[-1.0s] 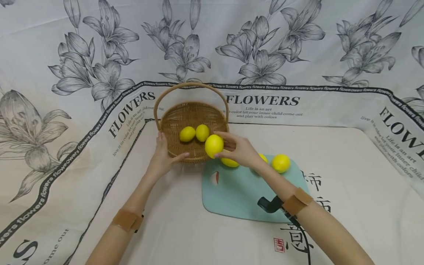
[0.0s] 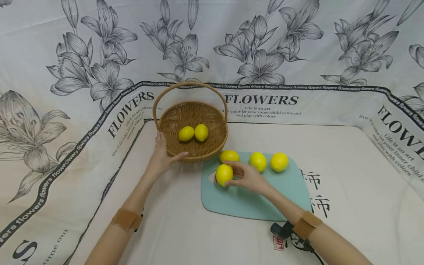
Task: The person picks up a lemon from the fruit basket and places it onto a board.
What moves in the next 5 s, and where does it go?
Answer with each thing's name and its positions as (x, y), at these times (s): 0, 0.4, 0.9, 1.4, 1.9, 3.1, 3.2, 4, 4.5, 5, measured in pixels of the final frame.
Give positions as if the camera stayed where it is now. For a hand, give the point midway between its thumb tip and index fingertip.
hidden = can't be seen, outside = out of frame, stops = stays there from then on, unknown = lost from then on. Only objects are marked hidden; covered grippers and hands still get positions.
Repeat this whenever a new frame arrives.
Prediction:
right hand: (231, 173) (231, 175) (233, 174) (235, 175) (239, 173) (210, 127) (208, 125) (200, 115) (202, 120) (205, 128)

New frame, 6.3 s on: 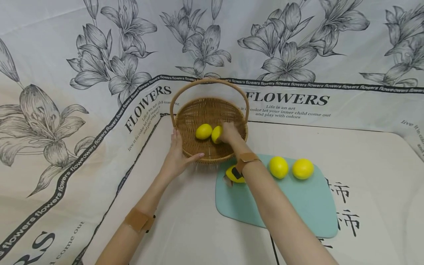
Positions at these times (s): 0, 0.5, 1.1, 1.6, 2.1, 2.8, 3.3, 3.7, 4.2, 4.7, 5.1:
yellow lemon: (217, 135) (218, 135) (215, 131) (215, 131) (223, 133) (251, 155) (269, 180) (270, 191) (270, 194) (267, 191) (260, 188)
right hand: (224, 131) (225, 131) (221, 129) (222, 129) (230, 129) (257, 151) (274, 174) (275, 186) stops

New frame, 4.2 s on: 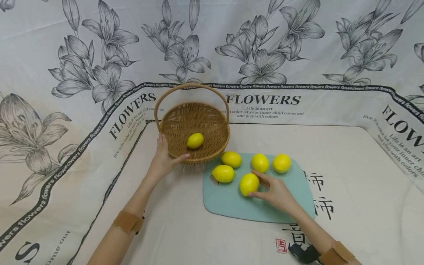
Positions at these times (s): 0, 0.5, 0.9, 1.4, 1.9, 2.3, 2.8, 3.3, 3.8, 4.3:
yellow lemon: (249, 185) (246, 183) (241, 180) stops
right hand: (256, 182) (257, 180) (257, 180) (257, 179) (247, 156) (228, 135) (206, 119) (199, 117) (197, 123) (200, 132)

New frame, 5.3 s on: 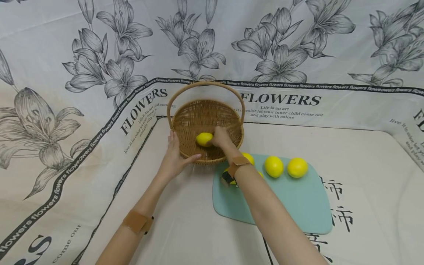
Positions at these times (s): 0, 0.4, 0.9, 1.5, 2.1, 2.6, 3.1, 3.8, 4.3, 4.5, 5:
yellow lemon: (205, 139) (204, 139) (203, 140) (202, 135) (212, 130) (226, 133) (250, 147) (279, 170) (286, 177) (287, 179) (285, 187)
right hand: (216, 139) (215, 139) (214, 141) (212, 135) (222, 129) (238, 132) (261, 146) (291, 170) (299, 177) (300, 179) (297, 186)

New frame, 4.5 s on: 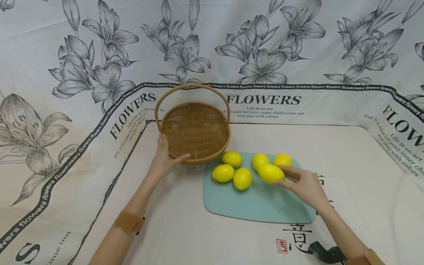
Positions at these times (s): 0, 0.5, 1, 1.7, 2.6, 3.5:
yellow lemon: (271, 174) (270, 182) (268, 183) (268, 181) (270, 178) (273, 176)
right hand: (283, 173) (281, 180) (278, 181) (280, 181) (283, 180) (290, 179)

